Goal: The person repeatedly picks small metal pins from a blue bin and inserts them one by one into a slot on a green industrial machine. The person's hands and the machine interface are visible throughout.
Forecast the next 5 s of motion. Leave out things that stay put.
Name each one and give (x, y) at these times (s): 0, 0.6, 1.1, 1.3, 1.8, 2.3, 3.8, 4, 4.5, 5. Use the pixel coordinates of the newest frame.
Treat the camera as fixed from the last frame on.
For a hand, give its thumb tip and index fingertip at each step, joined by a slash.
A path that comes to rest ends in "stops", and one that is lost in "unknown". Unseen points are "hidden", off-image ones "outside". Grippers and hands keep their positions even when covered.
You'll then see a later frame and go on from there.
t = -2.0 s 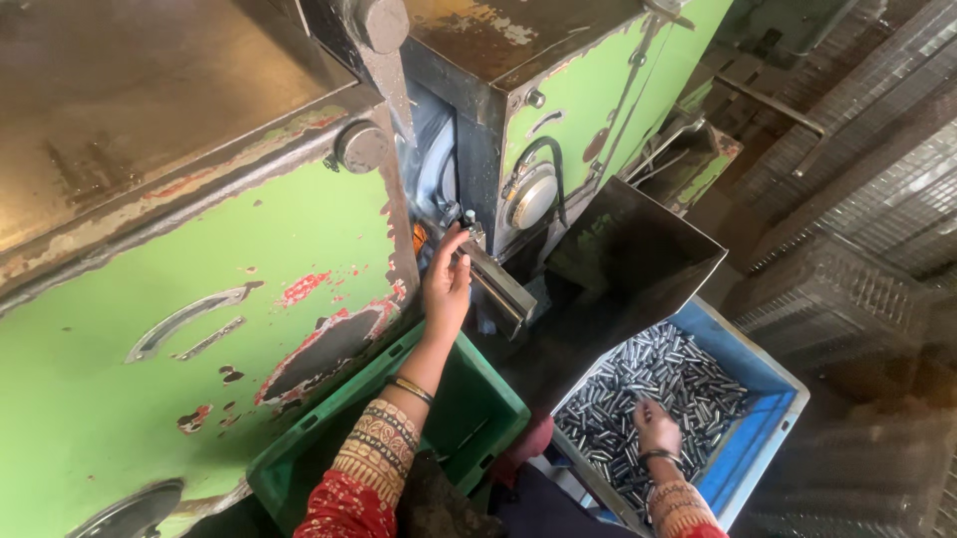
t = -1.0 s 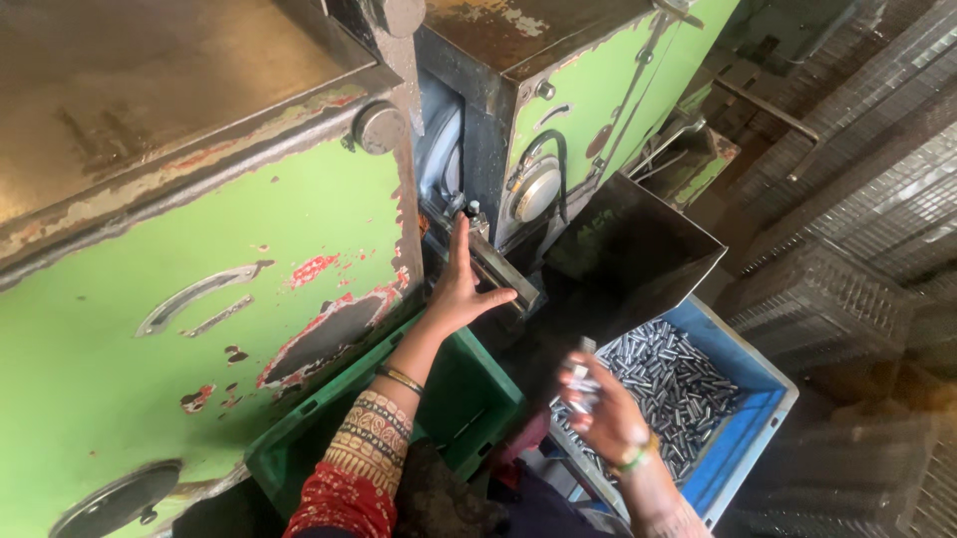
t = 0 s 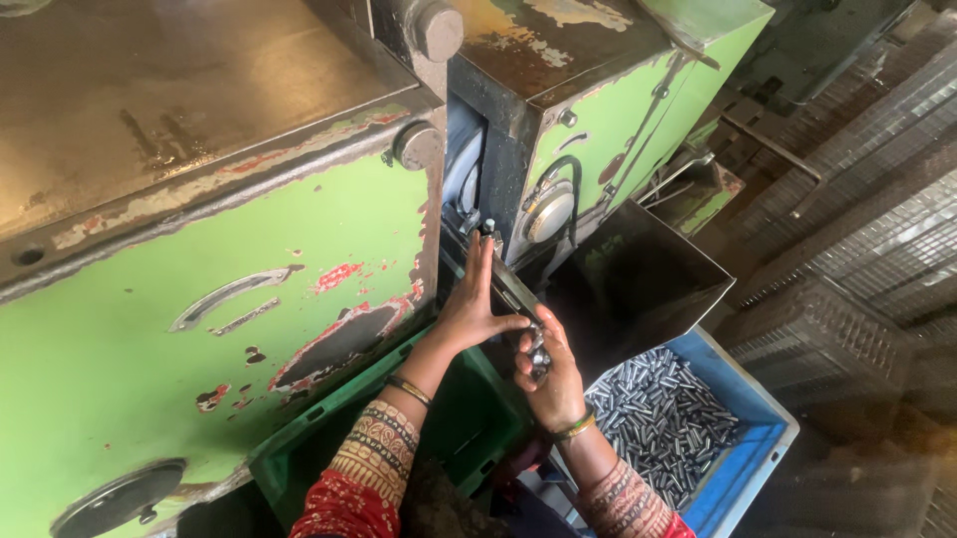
handful of small metal pins: (538, 356) (564, 350) (560, 332) (564, 327) (573, 338) (582, 338) (586, 341) (587, 346) (594, 331) (599, 345)
left hand: (530, 327)/(483, 234) (542, 275)/(511, 221) (560, 301)/(520, 215) (563, 299)/(523, 212) (566, 275)/(535, 215) (584, 304)/(547, 226) (593, 285)/(562, 226) (588, 278)/(563, 227) (597, 300)/(564, 227) (593, 281)/(568, 227)
right hand: (549, 332)/(540, 308) (575, 328)/(563, 324) (569, 307)/(558, 308) (580, 298)/(567, 306) (577, 323)/(565, 309) (592, 314)/(583, 311) (602, 330)/(595, 325) (602, 334)/(594, 327) (604, 308)/(597, 306) (605, 325)/(593, 315)

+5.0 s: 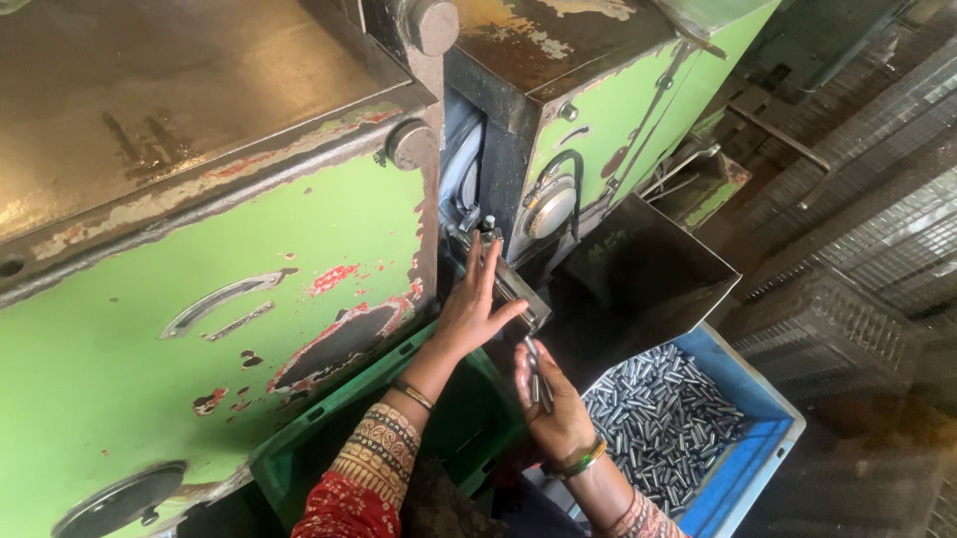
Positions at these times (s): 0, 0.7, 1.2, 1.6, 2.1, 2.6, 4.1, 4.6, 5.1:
handful of small metal pins: (538, 381) (536, 375) (543, 357) (536, 366) (550, 355) (549, 348) (570, 315) hidden hidden
left hand: (526, 304)/(493, 236) (538, 306)/(500, 233) (543, 318)/(501, 233) (536, 299)/(501, 233) (552, 321)/(512, 236) (542, 290)/(513, 231) (561, 286)/(537, 235) (638, 319)/(617, 239) (655, 290)/(636, 234)
right hand: (545, 357)/(533, 343) (544, 357)/(528, 344) (557, 328)/(547, 330) (549, 355)/(535, 343) (562, 332)/(556, 328) (563, 348)/(547, 338) (582, 324)/(581, 323) (679, 345)/(670, 353) (679, 409)/(698, 372)

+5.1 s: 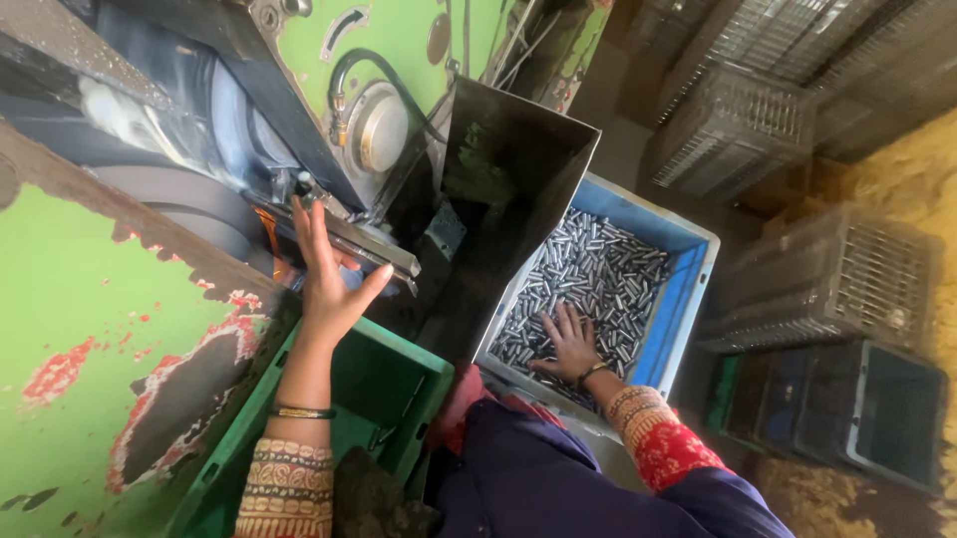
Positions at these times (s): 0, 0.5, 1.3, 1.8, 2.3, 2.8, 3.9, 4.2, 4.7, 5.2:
handful of small metal pins: hidden hidden (538, 359) (581, 445) (526, 456) (329, 447) (283, 490) (269, 494) (286, 454) (290, 474)
left hand: (388, 269)/(310, 198) (393, 216)/(330, 165) (318, 278)/(271, 241) (289, 349)/(255, 319) (337, 349)/(246, 286) (277, 424)/(127, 333) (158, 400)/(22, 332) (171, 431)/(33, 332) (196, 448)/(8, 328) (160, 411)/outside
right hand: (524, 365)/(538, 306) (529, 311)/(536, 277) (517, 350)/(527, 338) (584, 404)/(565, 409) (531, 415)/(506, 427) (333, 402)/(306, 417) (286, 457)/(257, 439) (257, 483)/(241, 435) (272, 416)/(261, 399) (278, 442)/(270, 414)

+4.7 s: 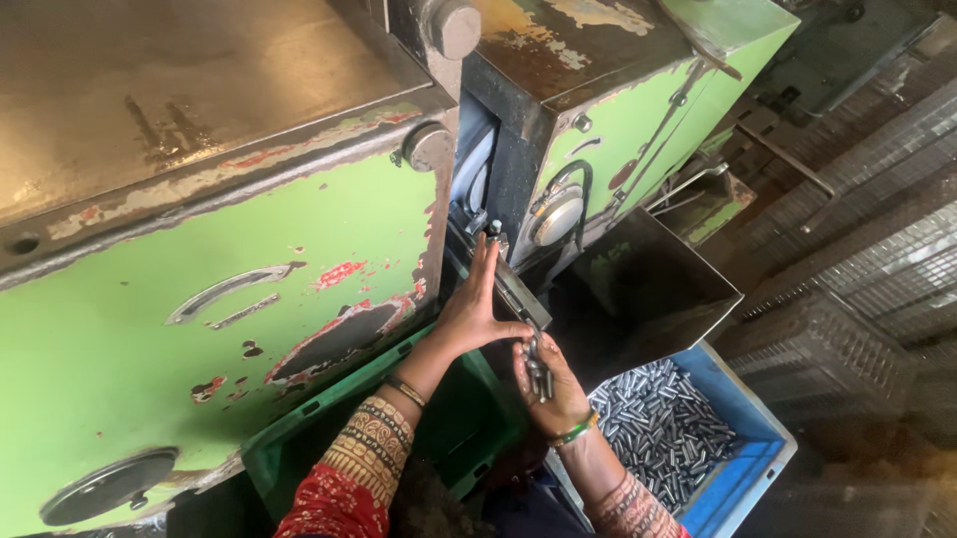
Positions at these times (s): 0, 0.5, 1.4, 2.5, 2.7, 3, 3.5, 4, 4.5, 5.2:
handful of small metal pins: (538, 371) (543, 381) (535, 379) (526, 381) (526, 389) (534, 385) (520, 385) (527, 378) (521, 384) (519, 385)
left hand: (530, 335)/(489, 238) (523, 309)/(484, 239) (521, 305)/(486, 239) (523, 330)/(483, 240) (519, 316)/(482, 237) (513, 303)/(482, 238) (518, 318)/(481, 240) (512, 310)/(480, 241) (516, 321)/(481, 243) (521, 330)/(484, 244)
right hand: (545, 345)/(536, 334) (549, 359)/(544, 343) (543, 345)/(537, 342) (532, 349)/(527, 347) (533, 371)/(517, 351) (540, 352)/(536, 339) (530, 372)/(520, 354) (537, 355)/(527, 343) (529, 370)/(519, 355) (529, 373)/(513, 358)

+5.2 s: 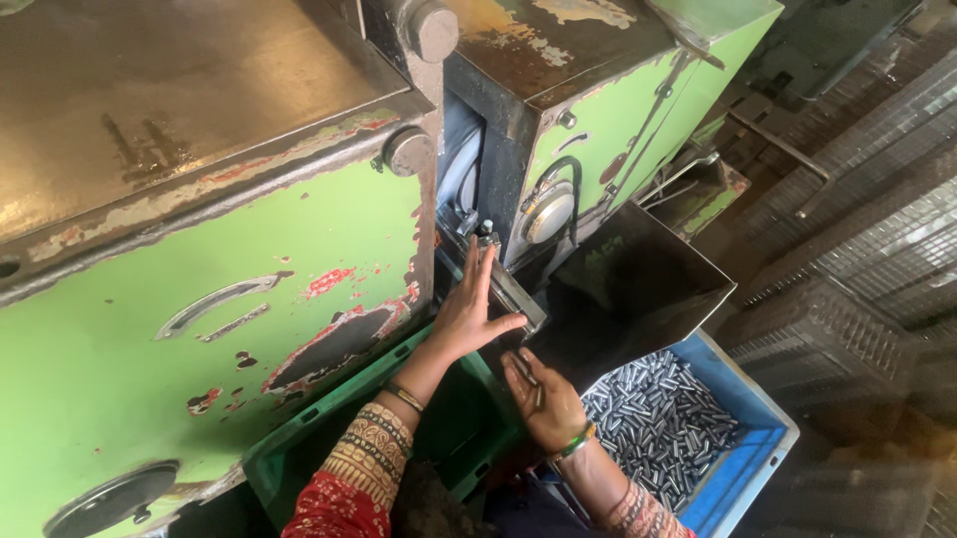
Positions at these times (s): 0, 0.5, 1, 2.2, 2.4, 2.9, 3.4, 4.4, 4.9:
handful of small metal pins: (528, 375) (539, 368) (530, 376) (528, 362) (529, 334) hidden hidden hidden hidden
left hand: (528, 321)/(488, 240) (518, 301)/(488, 240) (526, 314)/(490, 240) (520, 306)/(490, 243) (513, 297)/(488, 245) (514, 342)/(476, 249) (465, 332)/(427, 249) (477, 282)/(455, 233) (456, 270)/(440, 231)
right hand: (537, 363)/(521, 350) (541, 345)/(537, 336) (535, 371)/(522, 350) (539, 369)/(526, 351) (544, 351)/(538, 339) (531, 352)/(529, 351) (563, 418)/(595, 394) (565, 439)/(585, 405) (571, 436)/(591, 414)

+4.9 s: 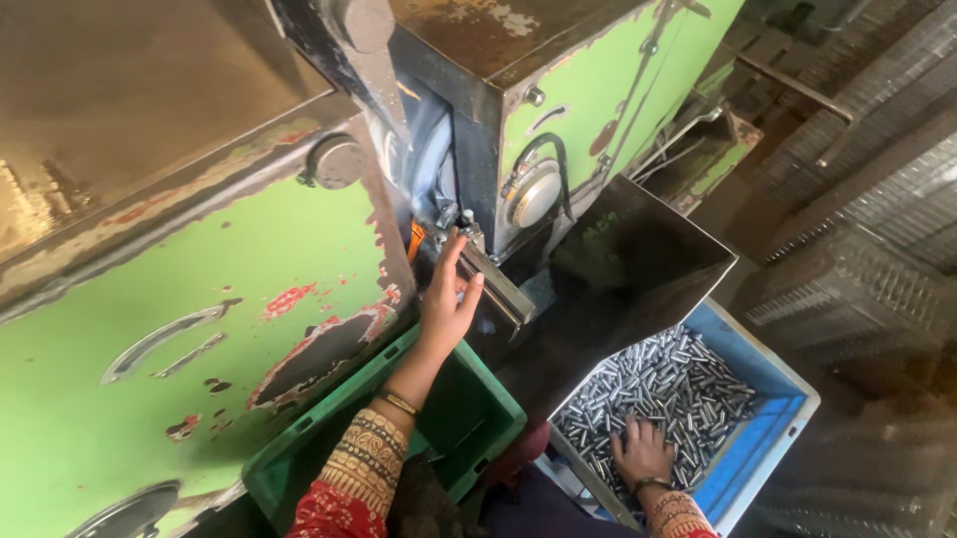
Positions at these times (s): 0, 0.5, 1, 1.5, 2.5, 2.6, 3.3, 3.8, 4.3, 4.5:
handful of small metal pins: hidden hidden (625, 420) (664, 430) (499, 393) (495, 394) (518, 383) (518, 371) (521, 373) (524, 384)
left hand: (479, 277)/(458, 238) (470, 262)/(460, 233) (457, 254)/(457, 235) (456, 263)/(455, 242) (496, 340)/(437, 246) (491, 322)/(436, 240) (482, 302)/(441, 241) (502, 342)/(446, 243) (485, 308)/(446, 243) (478, 297)/(445, 243)
right hand: (608, 429)/(628, 404) (609, 410)/(623, 392) (611, 407)/(619, 390) (680, 386)/(668, 383) (509, 356)/(493, 368) (507, 355)/(490, 373) (520, 367)/(516, 348) (510, 347)/(515, 346) (541, 354)/(526, 344) (548, 350)/(528, 354)

